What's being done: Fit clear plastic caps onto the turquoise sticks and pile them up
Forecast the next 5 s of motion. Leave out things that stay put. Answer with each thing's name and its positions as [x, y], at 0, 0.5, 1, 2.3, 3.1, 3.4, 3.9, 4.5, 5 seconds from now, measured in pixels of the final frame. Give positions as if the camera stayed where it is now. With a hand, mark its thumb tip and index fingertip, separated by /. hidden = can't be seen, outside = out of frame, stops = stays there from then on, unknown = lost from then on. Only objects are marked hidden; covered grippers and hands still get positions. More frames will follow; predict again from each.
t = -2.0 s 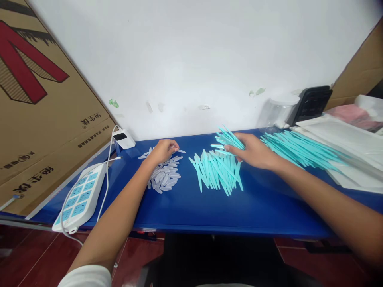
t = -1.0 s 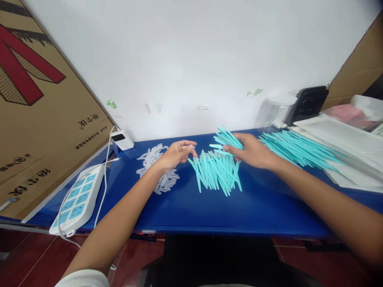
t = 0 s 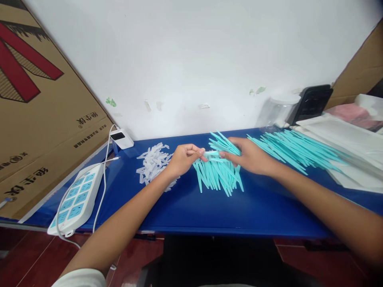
bunch of turquoise sticks: [227, 145] [226, 143] [234, 138] [232, 140] [230, 140] [229, 141] [227, 143] [225, 145] [233, 139]
clear plastic cap: hidden hidden hidden [210, 152] [210, 152] [211, 152] [213, 156] [207, 152] [191, 151]
turquoise stick: hidden hidden hidden [221, 153] [221, 151] [221, 153] [221, 156] [218, 158] [202, 164]
left hand: [207, 150]/[203, 156] [202, 150]/[206, 150] [204, 152]/[200, 143] [210, 156]/[210, 151] [210, 151]/[209, 153] [210, 152]/[209, 153] [216, 154]/[214, 157] [212, 150]/[210, 151] [195, 150]/[194, 154]
right hand: [220, 153]/[227, 155] [219, 150]/[224, 150] [225, 144]/[229, 144] [224, 146]/[226, 145] [227, 147]/[225, 142] [226, 148]/[229, 147] [220, 149]/[231, 151] [217, 153]/[225, 153] [225, 146]/[228, 147]

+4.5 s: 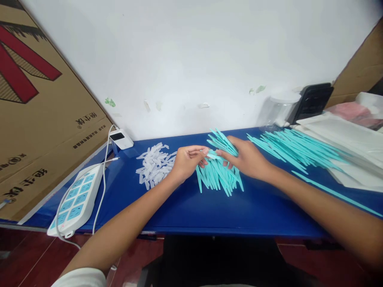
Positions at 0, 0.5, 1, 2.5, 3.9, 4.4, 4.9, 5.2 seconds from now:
bunch of turquoise sticks: [224, 144] [233, 138] [230, 141] [230, 144] stops
clear plastic cap: [207, 152] [191, 151] [191, 153] hidden hidden hidden hidden hidden
turquoise stick: [218, 158] [202, 164] [200, 166] hidden hidden hidden hidden hidden
left hand: [211, 150]/[210, 151] [194, 150]/[194, 154] [195, 153]/[195, 152] [185, 153]/[181, 152] [182, 157]/[178, 158] [179, 147]/[184, 143] [174, 143]/[179, 140] [173, 135]/[163, 144]
right hand: [217, 152]/[224, 153] [224, 145]/[228, 146] [223, 148]/[228, 150] [220, 154]/[228, 155] stops

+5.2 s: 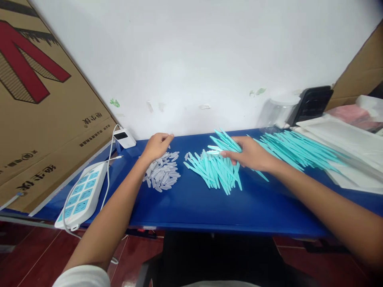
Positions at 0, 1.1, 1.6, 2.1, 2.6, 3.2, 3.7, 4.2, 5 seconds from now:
clear plastic cap: hidden hidden hidden hidden hidden [193, 142] [198, 142] [205, 144] [211, 151]
left hand: [174, 135]/[165, 144] [174, 159]/[171, 156] [172, 147]/[169, 150] [162, 135]/[162, 130] [182, 131]/[185, 133] [204, 138]/[205, 144] [204, 139]/[208, 143] [209, 143]/[208, 142] [215, 153]/[213, 149]

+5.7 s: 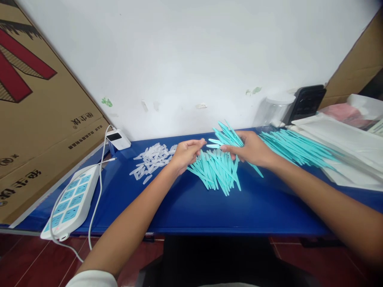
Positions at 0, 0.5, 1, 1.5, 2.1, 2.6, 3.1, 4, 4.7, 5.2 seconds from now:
clear plastic cap: hidden hidden hidden hidden hidden [196, 141] [193, 139] [199, 139] [204, 144] [209, 148]
left hand: [207, 142]/[206, 145] [204, 146]/[207, 142] [207, 143]/[201, 148] [209, 147]/[208, 148] [207, 144]/[207, 147] [200, 136]/[198, 147] [197, 136]/[202, 148] [203, 135]/[210, 137] unknown

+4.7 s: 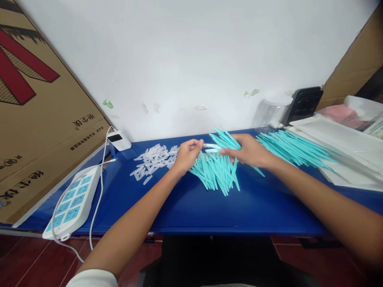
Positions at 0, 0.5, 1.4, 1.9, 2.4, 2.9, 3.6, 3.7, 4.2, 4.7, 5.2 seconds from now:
turquoise stick: [215, 146] [217, 149] [219, 148] [221, 153] [214, 158] hidden hidden hidden hidden hidden hidden
clear plastic cap: hidden hidden hidden hidden hidden hidden [197, 143] [199, 145] [201, 144] [205, 145] [205, 145]
right hand: [219, 151]/[226, 153] [220, 154]/[230, 154] [220, 151]/[229, 151] [218, 147]/[224, 149] [221, 146]/[230, 152] [221, 147]/[229, 151] [224, 145]/[230, 144] [222, 146]/[230, 146] [219, 147]/[229, 154] stops

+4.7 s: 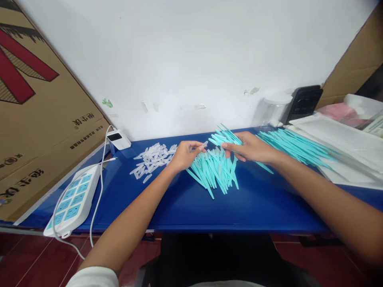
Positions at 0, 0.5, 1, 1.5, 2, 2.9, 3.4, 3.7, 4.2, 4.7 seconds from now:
clear plastic cap: [204, 144] [205, 144] [205, 144] [205, 145] [211, 150] [205, 144] hidden hidden hidden hidden
left hand: [206, 146]/[207, 151] [205, 144]/[205, 141] [206, 145]/[203, 141] [206, 145]/[203, 142] [212, 150]/[209, 149] [206, 142]/[204, 146] [200, 143]/[200, 139] [200, 135]/[201, 144] [199, 142]/[203, 140] [202, 137]/[202, 147]
right hand: [219, 146]/[229, 153] [219, 148]/[230, 155] [218, 151]/[230, 157] [219, 153]/[229, 158] [219, 156]/[227, 160] [220, 145]/[230, 151] stops

